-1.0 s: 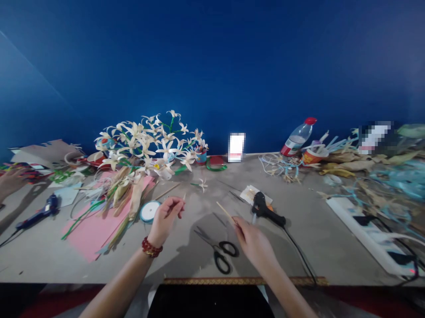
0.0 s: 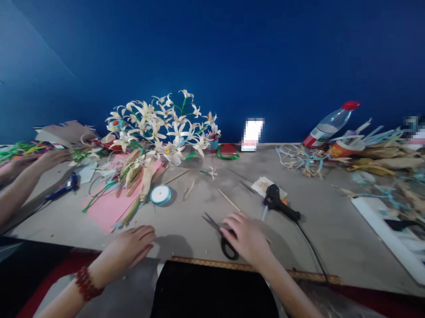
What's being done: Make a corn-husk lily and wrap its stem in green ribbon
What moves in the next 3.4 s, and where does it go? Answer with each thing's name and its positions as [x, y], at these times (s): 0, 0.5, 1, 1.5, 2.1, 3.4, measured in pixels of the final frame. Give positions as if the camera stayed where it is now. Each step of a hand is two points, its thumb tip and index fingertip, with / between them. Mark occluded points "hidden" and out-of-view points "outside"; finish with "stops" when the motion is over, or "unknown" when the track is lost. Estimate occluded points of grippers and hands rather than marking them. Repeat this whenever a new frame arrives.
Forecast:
left hand: [151, 242]/[156, 245] [199, 248]/[205, 254] unknown
right hand: [224, 228]/[223, 227] [229, 231]/[224, 225] [212, 229]/[207, 222] [226, 226]/[221, 223] [192, 267]/[192, 221] [199, 244]/[191, 238]

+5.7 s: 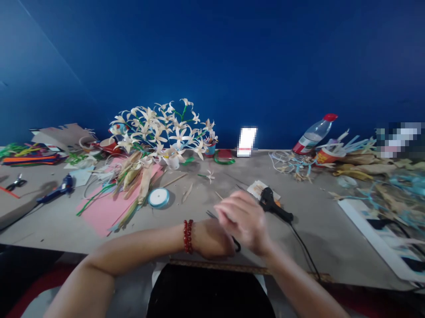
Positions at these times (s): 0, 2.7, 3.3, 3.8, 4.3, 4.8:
thin corn-husk strip: hidden hidden hidden [131, 168] [214, 195] [217, 198]
right hand: [218, 213]/[212, 215] [236, 201]/[231, 204] [260, 227]/[255, 226] [247, 227]/[241, 227] [214, 201]/[213, 200] [216, 203]/[217, 204]

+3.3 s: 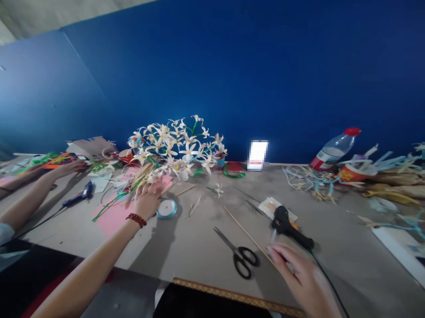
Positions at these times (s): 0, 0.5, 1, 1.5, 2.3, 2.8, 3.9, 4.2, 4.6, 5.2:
thin corn-husk strip: hidden [143, 178] [222, 212] [225, 215] [231, 216] [228, 217] [231, 220] [229, 216] [226, 215] [226, 218]
left hand: [159, 197]/[162, 194] [159, 189]/[161, 187] [221, 218]/[217, 223] [226, 220]/[221, 223] [227, 225]/[222, 229] [225, 222]/[219, 226] [228, 228]/[228, 228] [222, 221]/[219, 223] [221, 219]/[218, 221] [221, 224]/[218, 226]
right hand: [273, 253]/[267, 251] [257, 250]/[251, 251] [221, 218]/[221, 217] [224, 220]/[224, 221] [232, 213]/[234, 218] [245, 204]/[244, 210] [232, 211]/[237, 220] [224, 219]/[225, 219] [223, 220]/[225, 224] [225, 225]/[225, 228]

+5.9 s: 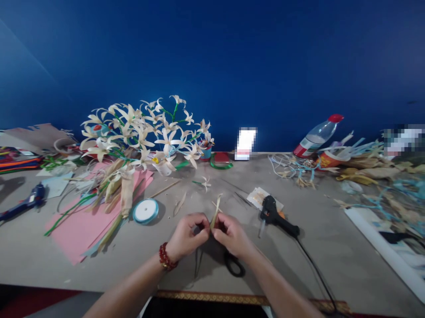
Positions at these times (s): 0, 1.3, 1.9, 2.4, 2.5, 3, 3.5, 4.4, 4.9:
thin corn-husk strip: [214, 218] [230, 211] [213, 217] [208, 221] [218, 204] [215, 215] [213, 215] [213, 216] [216, 218]
right hand: [214, 232]/[216, 232] [235, 225]/[240, 222] [225, 213]/[227, 216] [218, 227]/[213, 226] [219, 221]/[214, 226] [221, 218]/[220, 222] [222, 214]/[223, 226] [226, 213]/[221, 210] [223, 213]/[222, 229]

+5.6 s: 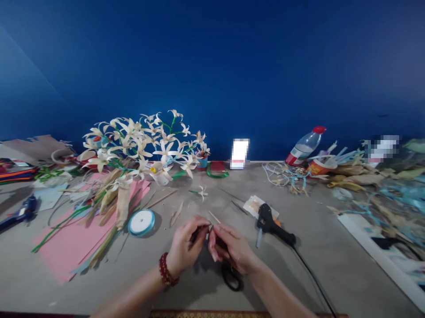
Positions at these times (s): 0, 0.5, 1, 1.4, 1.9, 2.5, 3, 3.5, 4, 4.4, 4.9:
thin corn-husk strip: [210, 230] [205, 227] [208, 229] [207, 228] [209, 234] [210, 226] [210, 220] [211, 224] [213, 230] stops
left hand: [205, 230]/[209, 229] [205, 227]/[202, 230] [207, 230]/[204, 233] [207, 224]/[207, 228] [210, 235]/[211, 237] [206, 224]/[202, 225] [209, 223]/[202, 221] [208, 223]/[207, 226] [211, 226]/[210, 234] [214, 228]/[209, 235] [211, 223]/[206, 231]
right hand: [215, 223]/[211, 245] [211, 228]/[212, 243] [212, 228]/[213, 236] [211, 230]/[211, 236] [215, 237]/[210, 237] [219, 231]/[214, 225] [220, 226]/[214, 225] [218, 226]/[213, 225] [219, 234]/[217, 236] [219, 232]/[220, 237] [218, 230]/[215, 223]

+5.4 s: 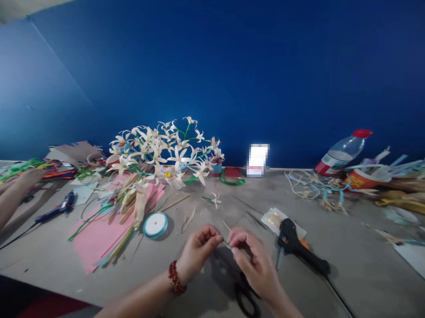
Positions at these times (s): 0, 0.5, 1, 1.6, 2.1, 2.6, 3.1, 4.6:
thin corn-husk strip: [227, 245] [230, 243] [238, 242] [238, 238] [226, 242] [225, 236] [222, 237] [219, 242]
left hand: [224, 236]/[219, 243] [223, 235]/[218, 241] [226, 241]/[222, 246] [229, 247]/[230, 249] [221, 238]/[219, 242] [218, 238]/[217, 240] [216, 236]/[218, 236] [213, 231]/[214, 233]
right hand: [234, 246]/[233, 250] [247, 235]/[245, 230] [265, 227]/[268, 226] [261, 222]/[261, 217] [234, 244]/[225, 236] [236, 238]/[230, 238] [231, 242]/[228, 246] [225, 247]/[228, 251]

